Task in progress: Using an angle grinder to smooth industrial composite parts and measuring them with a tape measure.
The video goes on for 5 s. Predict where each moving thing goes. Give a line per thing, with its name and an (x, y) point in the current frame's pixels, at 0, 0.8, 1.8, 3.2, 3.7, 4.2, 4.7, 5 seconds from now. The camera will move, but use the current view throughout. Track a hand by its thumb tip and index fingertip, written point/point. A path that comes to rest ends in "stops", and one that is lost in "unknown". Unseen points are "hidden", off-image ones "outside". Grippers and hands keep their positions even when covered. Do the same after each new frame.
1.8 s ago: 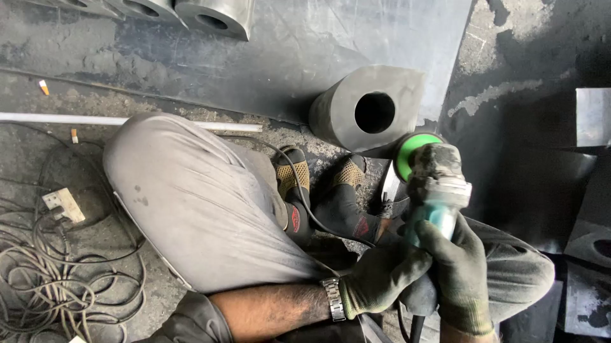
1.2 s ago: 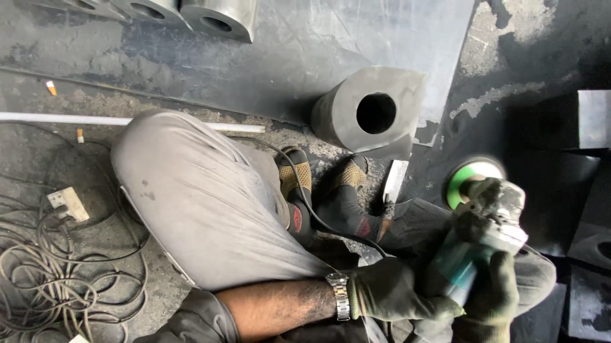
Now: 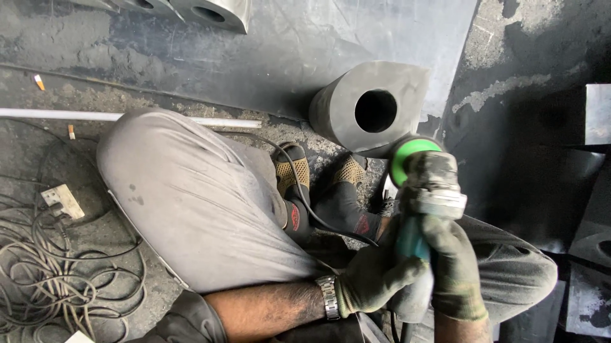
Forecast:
teal angle grinder with green disc: (423, 217) (424, 218) (414, 210) (418, 212) (414, 228) (414, 227) (415, 227) (407, 220)
left hand: (417, 276)/(421, 270) (429, 263)/(424, 225) (414, 264)/(419, 265) (414, 257)/(415, 262) (414, 275)/(403, 282) (409, 279)/(395, 286) (411, 279)/(394, 289) (407, 275)/(394, 281)
right hand: (431, 223)/(415, 209) (439, 220)/(421, 209) (425, 215)/(410, 203) (433, 210)/(409, 205) (424, 230)/(402, 223) (421, 231)/(402, 221) (422, 228)/(406, 218) (415, 223)/(397, 220)

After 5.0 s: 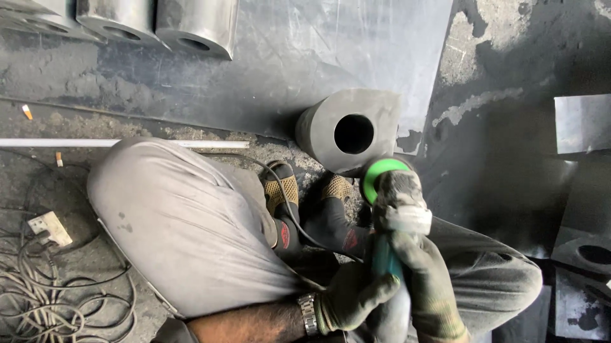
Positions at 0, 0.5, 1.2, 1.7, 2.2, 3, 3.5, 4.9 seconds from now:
teal angle grinder with green disc: (393, 235) (402, 244) (398, 235) (400, 238) (393, 244) (399, 246) (404, 248) (384, 235)
left hand: (396, 290)/(385, 296) (399, 291)/(392, 301) (398, 282)/(392, 284) (396, 290)/(398, 286) (392, 289)/(379, 302) (401, 298)/(386, 305) (403, 293)/(396, 302) (388, 277)/(375, 296)
right hand: (400, 239)/(384, 236) (411, 245)/(395, 238) (409, 238)/(392, 226) (414, 240)/(397, 228) (402, 244)/(385, 237) (406, 251)/(393, 239) (415, 249)/(400, 237) (390, 239)/(375, 231)

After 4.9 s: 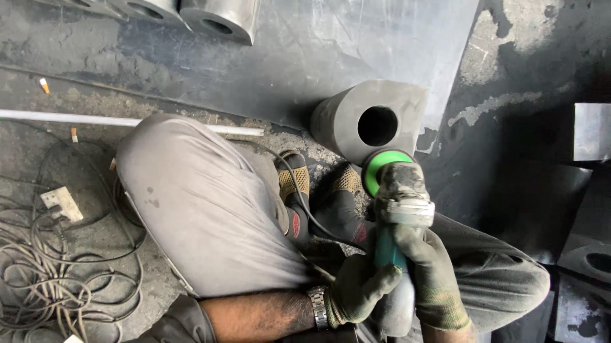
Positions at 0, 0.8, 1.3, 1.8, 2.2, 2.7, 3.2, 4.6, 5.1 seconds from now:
teal angle grinder with green disc: (396, 231) (398, 234) (437, 249) (420, 239) (415, 237) (425, 238) (476, 247) (429, 197) (429, 186)
left hand: (399, 272)/(384, 290) (392, 283)/(398, 282) (432, 319)/(441, 293) (418, 301)/(432, 294) (416, 301)/(433, 293) (429, 296)/(436, 285) (413, 220)/(387, 192) (439, 255)/(440, 256) (428, 247)/(440, 235)
right hand: (404, 235)/(386, 226) (406, 243)/(394, 229) (443, 267)/(440, 251) (418, 246)/(416, 227) (415, 248)/(412, 230) (425, 242)/(422, 228) (497, 250)/(483, 241) (430, 201)/(420, 195) (422, 185)/(416, 180)

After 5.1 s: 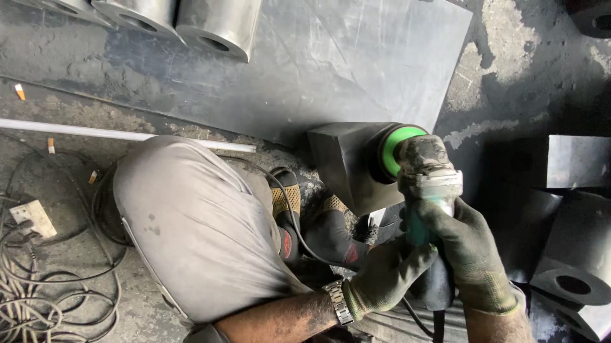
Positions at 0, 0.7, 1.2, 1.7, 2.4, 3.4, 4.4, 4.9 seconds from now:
teal angle grinder with green disc: (428, 206) (424, 207) (428, 208) (435, 216) (423, 210) (434, 217) (423, 207) (426, 233)
left hand: (426, 266)/(437, 255) (429, 264)/(433, 257) (420, 262)/(431, 255) (436, 270)/(439, 269) (427, 265)/(429, 257) (433, 264)/(427, 276) (419, 268)/(426, 254) (426, 282)/(427, 255)
right hand: (423, 206)/(415, 200) (421, 209)/(413, 193) (429, 218)/(418, 203) (438, 217)/(426, 208) (420, 212)/(413, 203) (436, 215)/(423, 210) (423, 207)/(412, 200) (430, 239)/(420, 227)

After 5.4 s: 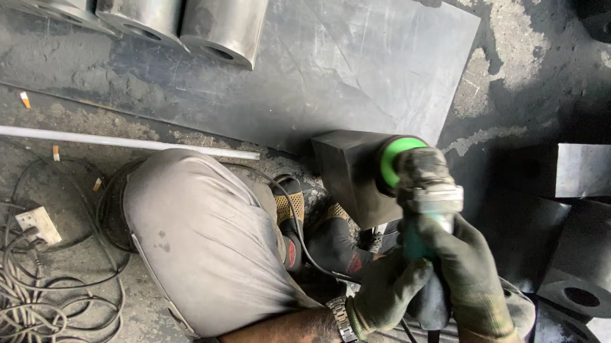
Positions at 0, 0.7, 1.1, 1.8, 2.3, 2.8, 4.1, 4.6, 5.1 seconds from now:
teal angle grinder with green disc: (426, 221) (429, 212) (452, 245) (447, 228) (433, 224) (438, 220) (471, 276) (473, 290) (475, 303)
gray composite block with bore hole: (368, 174) (368, 174) (368, 174) (368, 174) (368, 174) (368, 174) (402, 170) (398, 170) (394, 172)
left hand: (424, 264)/(424, 273) (431, 271)/(435, 260) (450, 291)/(443, 292) (436, 263)/(435, 268) (432, 270)/(429, 273) (435, 271)/(432, 268) (413, 206)/(392, 158) (443, 180)/(441, 145) (366, 148)/(356, 118)
right hand: (424, 225)/(415, 212) (431, 216)/(422, 204) (461, 246)/(442, 237) (460, 222)/(441, 216) (436, 224)/(424, 215) (439, 218)/(429, 209) (491, 329)/(468, 302) unknown

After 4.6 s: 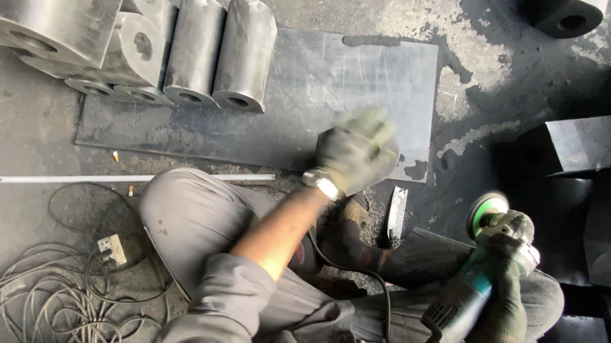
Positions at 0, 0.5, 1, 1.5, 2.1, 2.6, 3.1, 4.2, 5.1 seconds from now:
teal angle grinder with green disc: (466, 257) (474, 271) (471, 261) (465, 255) (460, 258) (475, 257) (454, 239) (438, 240) (436, 237)
gray composite block with bore hole: (355, 152) (356, 157) (353, 152) (289, 105) (329, 121) (358, 123) (369, 131) stops
long thin white rod: (134, 178) (134, 178) (134, 178) (134, 178) (134, 178) (134, 178) (134, 178) (148, 159) (207, 181)
left hand: (392, 152)/(387, 125) (325, 140)/(315, 120) (371, 187)/(358, 156) (293, 100)/(277, 105) (366, 139)/(365, 126) (401, 163)/(396, 162) (343, 166)/(331, 180) (284, 176)/(257, 160) (347, 178)/(341, 180)

